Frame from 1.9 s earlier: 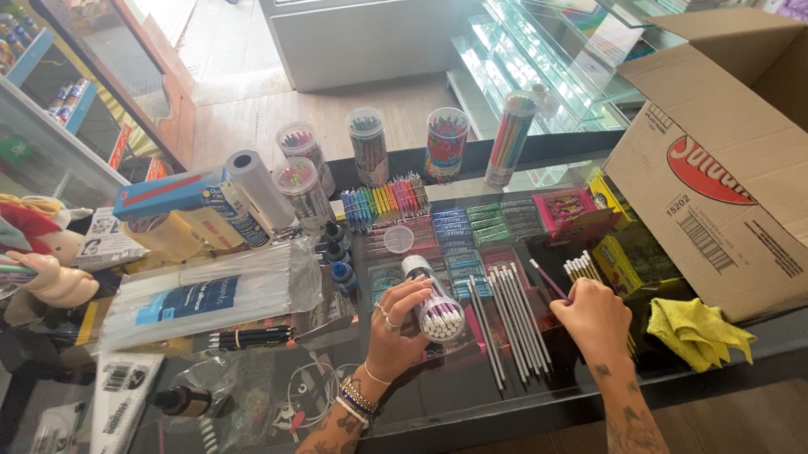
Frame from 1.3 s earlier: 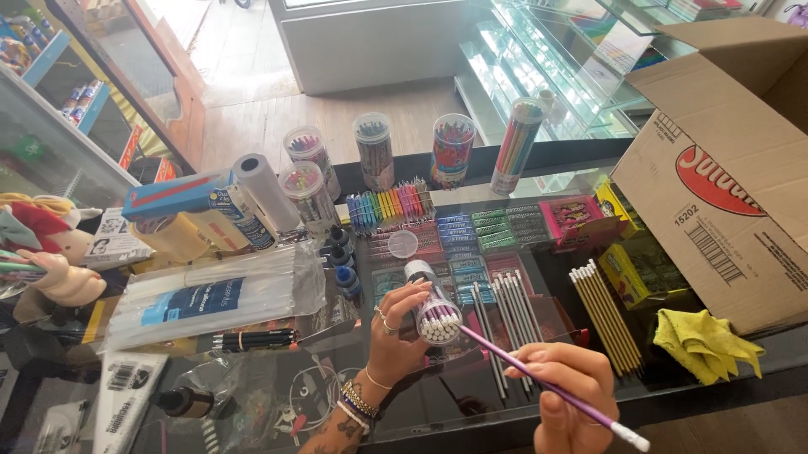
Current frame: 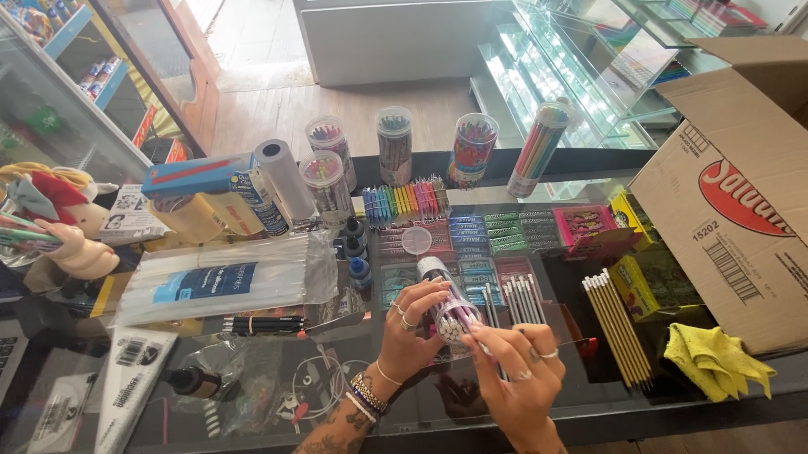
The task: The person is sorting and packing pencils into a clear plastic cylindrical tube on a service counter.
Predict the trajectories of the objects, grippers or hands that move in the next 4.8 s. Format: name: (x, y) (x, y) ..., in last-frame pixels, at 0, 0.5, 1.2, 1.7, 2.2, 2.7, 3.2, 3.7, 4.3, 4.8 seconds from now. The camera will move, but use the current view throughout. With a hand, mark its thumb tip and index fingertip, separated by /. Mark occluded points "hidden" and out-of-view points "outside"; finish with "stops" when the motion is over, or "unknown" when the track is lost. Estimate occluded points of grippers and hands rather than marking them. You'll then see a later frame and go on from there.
purple pencil: (484, 346) (452, 332) (472, 329) (462, 336) (467, 327) (465, 329) (455, 327) (445, 332) hidden hidden
right hand: (462, 338)/(472, 330) (445, 335)/(455, 311) (457, 328)/(465, 320) (447, 331)/(452, 322) (453, 323)/(464, 316) (455, 327)/(463, 320) (448, 329)/(453, 317) (436, 338)/(444, 321) (443, 339)/(440, 328) (444, 333)/(444, 330)

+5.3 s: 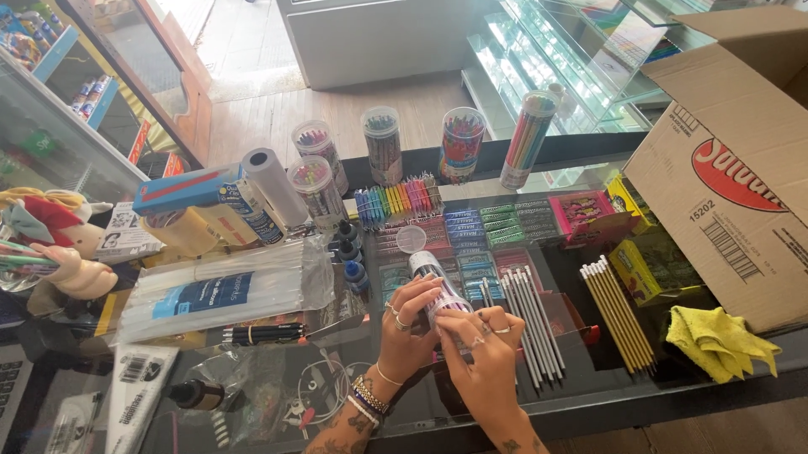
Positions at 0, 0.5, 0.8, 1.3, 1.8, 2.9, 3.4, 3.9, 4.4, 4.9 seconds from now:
silver pencil: hidden hidden hidden hidden hidden (568, 310) (522, 380) (453, 328) hidden hidden
right hand: (437, 329)/(436, 323) (452, 352)/(457, 323) (491, 361)/(509, 332) (606, 353)/(643, 337) (587, 348)/(612, 324) (553, 291)/(563, 284) (536, 406)/(550, 379) (453, 334)/(447, 313) (436, 318)/(440, 303) (450, 344)/(437, 321)

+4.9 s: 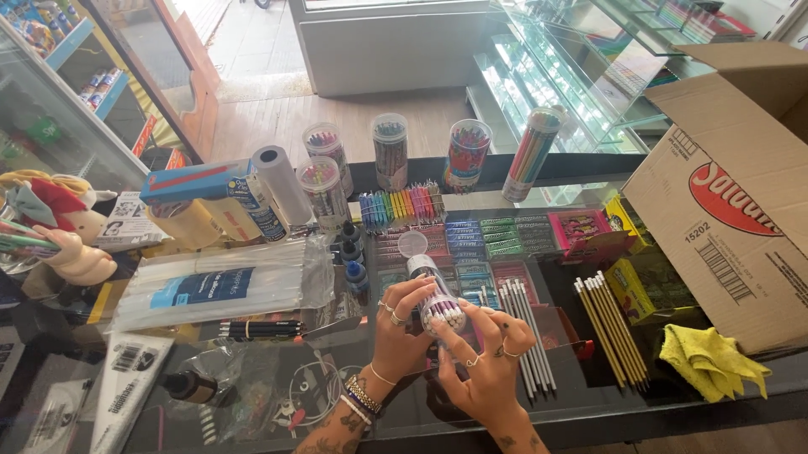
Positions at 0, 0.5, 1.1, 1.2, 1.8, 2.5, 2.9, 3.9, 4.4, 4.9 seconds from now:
silver pencil: hidden hidden (544, 329) (555, 322) (464, 343) hidden hidden hidden hidden hidden
silver pencil: hidden hidden (536, 329) (540, 330) (577, 310) (577, 310) (576, 306) (481, 340) (453, 327) hidden
right hand: (446, 347)/(435, 323) (509, 328)/(512, 308) (533, 315)/(543, 322) (547, 310)/(548, 319) (457, 343)/(454, 325) (450, 344)/(454, 315) (557, 292)/(570, 284) (491, 362)/(492, 354) (459, 329)/(453, 307) (463, 336)/(460, 321)

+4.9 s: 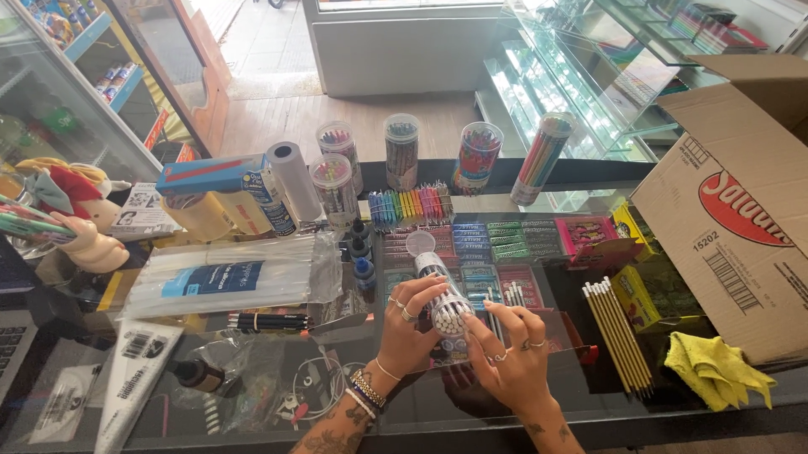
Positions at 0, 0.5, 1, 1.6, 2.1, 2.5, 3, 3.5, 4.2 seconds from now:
silver pencil: hidden (531, 341) (530, 336) (489, 341) (461, 327) hidden hidden hidden hidden
silver pencil: hidden hidden (539, 334) (539, 334) (539, 334) (539, 334) (570, 336) (481, 348) (451, 325)
right hand: (470, 334)/(468, 319) (535, 318)/(538, 307) (528, 320)/(540, 307) (495, 358)/(500, 347) (460, 335)/(462, 310) (539, 323)/(555, 307) (569, 336)/(559, 330) (475, 353)/(476, 343) (453, 321)/(458, 314)

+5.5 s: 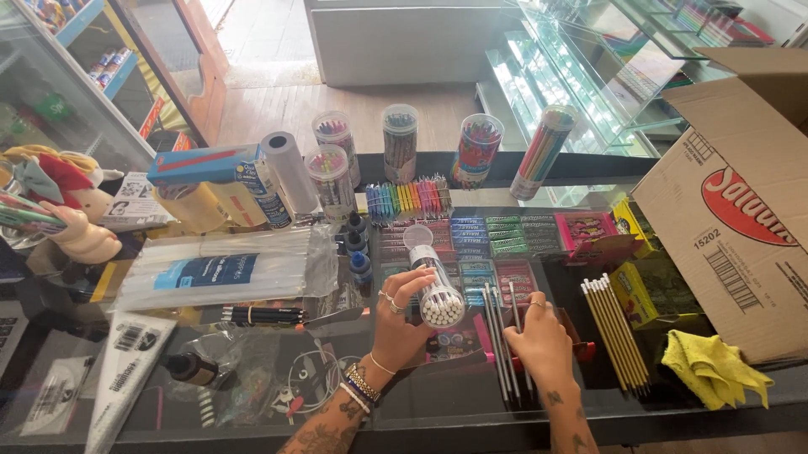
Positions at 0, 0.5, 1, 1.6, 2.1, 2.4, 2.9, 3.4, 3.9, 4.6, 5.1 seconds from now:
silver pencil: (520, 334) (545, 387) (440, 324) hidden hidden hidden hidden hidden hidden hidden hidden
silver pencil: (508, 340) (508, 340) (508, 340) (508, 340) (503, 338) (584, 349) (476, 344) hidden hidden hidden hidden
silver pencil: (500, 339) (500, 339) (500, 339) (500, 339) (500, 339) (500, 339) (500, 339) (500, 339) (505, 335) (543, 329) (508, 366)
right hand: (514, 329)/(532, 303) (541, 389)/(542, 369) (443, 313)/(439, 298) (495, 332)/(513, 310) (498, 334)/(507, 310) (568, 347)/(611, 316) (465, 334)/(474, 328) (467, 331)/(485, 324) (491, 325)/(513, 305) (540, 328)/(539, 307) (543, 375)/(564, 371)

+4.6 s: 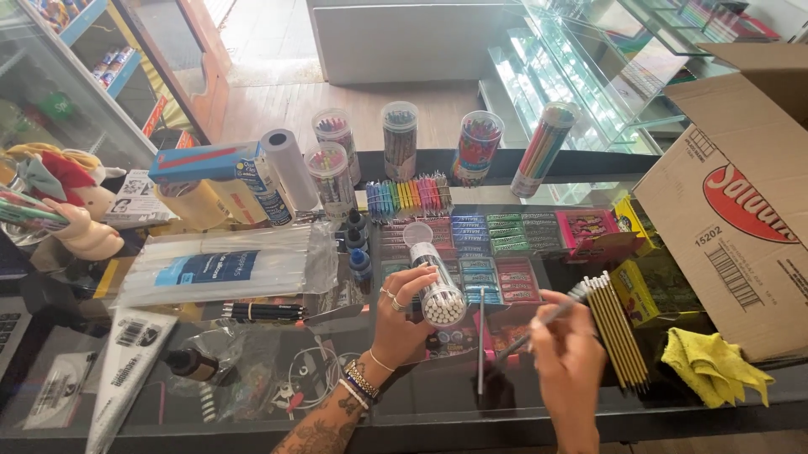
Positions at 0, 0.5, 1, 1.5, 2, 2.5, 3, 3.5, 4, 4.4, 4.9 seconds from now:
silver pencil: (540, 325) (491, 370) (477, 360) (479, 346) (466, 311) (450, 302) hidden hidden hidden hidden hidden
silver pencil: (481, 340) (481, 340) (481, 340) (481, 340) (481, 340) (481, 340) (437, 335) (590, 323) (433, 333) (433, 315) hidden
left hand: (449, 304)/(434, 278) (444, 300)/(428, 273) (444, 300)/(431, 272) (445, 303)/(432, 275) (447, 306)/(432, 275) (445, 305)/(429, 272) (443, 298)/(424, 274) (447, 300)/(427, 277) (431, 306)/(423, 277) (436, 294)/(424, 276) (445, 301)/(425, 275)
right hand: (539, 325)/(538, 303) (540, 371)/(561, 367) (511, 355)/(518, 352) (483, 341)/(490, 334) (454, 308)/(453, 295) (441, 314)/(450, 298) (438, 345)/(454, 309) (543, 329)/(540, 326) (426, 310)/(429, 298) (425, 314)/(437, 305) (628, 322)/(629, 310)

